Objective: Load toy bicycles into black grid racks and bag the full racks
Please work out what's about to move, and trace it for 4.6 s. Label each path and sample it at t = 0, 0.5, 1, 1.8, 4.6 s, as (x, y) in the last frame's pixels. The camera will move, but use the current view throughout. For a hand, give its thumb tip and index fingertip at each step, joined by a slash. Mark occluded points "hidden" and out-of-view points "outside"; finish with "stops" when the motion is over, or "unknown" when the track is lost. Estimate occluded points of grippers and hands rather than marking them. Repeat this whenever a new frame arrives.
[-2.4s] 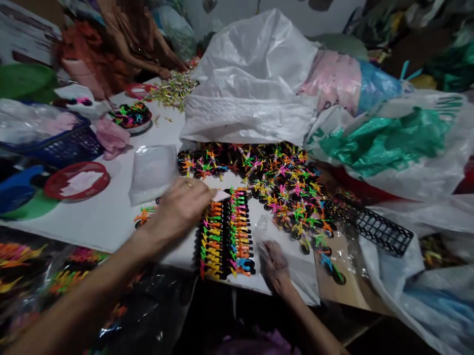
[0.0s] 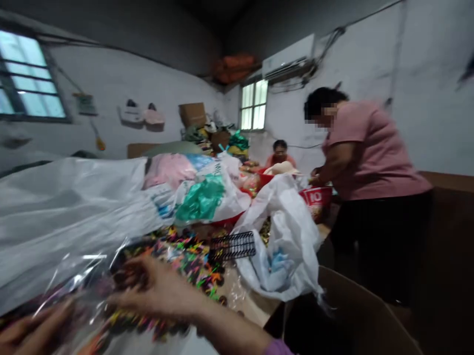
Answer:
clear plastic bag: (78, 296) (151, 266) outside outside outside
right hand: (109, 308)/(121, 276) (159, 274)/(156, 257) (142, 321)/(119, 319) unknown

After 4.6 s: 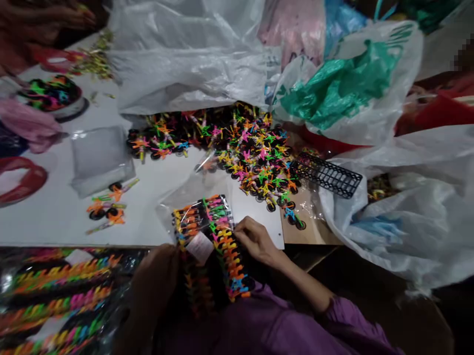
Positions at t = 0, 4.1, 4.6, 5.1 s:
black grid rack: (330, 177) (313, 146) (358, 178) (370, 191)
right hand: (237, 232)/(235, 235) (362, 170)/(354, 155) (373, 207)/(368, 202) (260, 253)/(250, 235)

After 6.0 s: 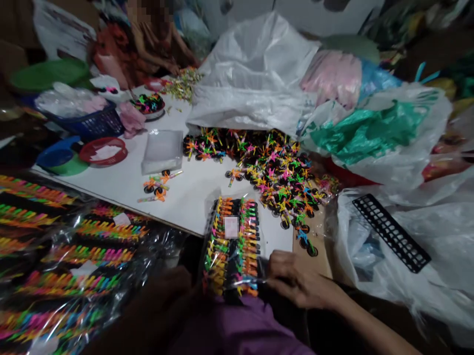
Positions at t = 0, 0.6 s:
black rack full of toy bicycles: (233, 247) (205, 182)
clear plastic bag: (233, 237) (203, 161)
left hand: (191, 270)/(188, 286) (131, 80)/(142, 109)
right hand: (271, 278)/(276, 287) (263, 127)/(263, 138)

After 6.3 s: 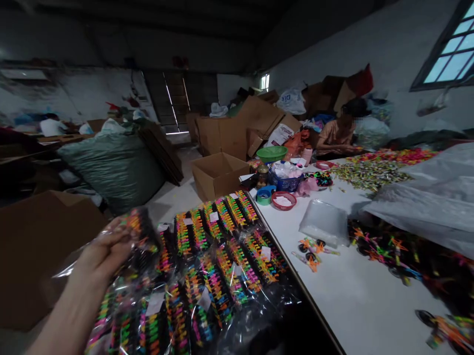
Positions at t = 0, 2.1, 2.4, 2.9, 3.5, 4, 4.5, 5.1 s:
green and pink toy bicycle: hidden hidden hidden hidden outside outside (386, 347) (374, 307)
orange and yellow toy bicycle: hidden hidden hidden hidden (379, 321) (379, 321) (379, 321) (361, 292)
left hand: (137, 230)/(134, 215) outside outside outside/(387, 330) outside outside outside outside

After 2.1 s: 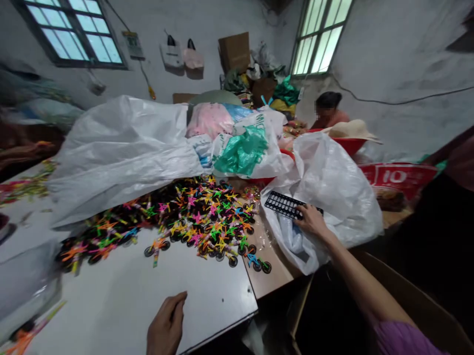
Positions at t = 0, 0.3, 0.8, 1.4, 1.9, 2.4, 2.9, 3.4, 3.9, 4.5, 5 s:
black grid rack: (290, 206) (292, 203) (157, 338) (153, 316) (157, 319) (168, 312) (158, 320) (156, 318) (148, 299) (147, 299) (151, 314)
green and pink toy bicycle: hidden hidden hidden (154, 263) (137, 280) outside (70, 345) stops
orange and yellow toy bicycle: hidden hidden hidden (150, 282) (150, 282) (150, 282) (128, 285) (127, 296) (127, 321) outside outside
left hand: (187, 304)/(188, 296) (190, 287)/(191, 280) (104, 348)/(110, 326) outside/(125, 351) outside outside outside outside outside outside outside
right hand: (296, 218)/(294, 208) (307, 209)/(303, 204) (170, 283)/(170, 270) (174, 265)/(170, 266) (145, 286)/(151, 282) outside (102, 320)/(99, 323) (113, 304)/(121, 298) unknown

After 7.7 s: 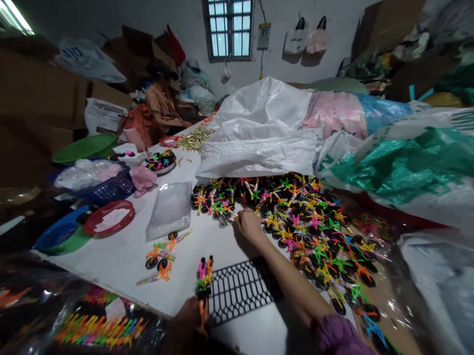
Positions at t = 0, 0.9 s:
black grid rack: (241, 289) (249, 276)
orange and green toy bicycle: (238, 216) (230, 290)
left hand: (204, 311)/(213, 299) (209, 318)/(210, 311)
right hand: (236, 218)/(238, 219) (223, 309)/(219, 303)

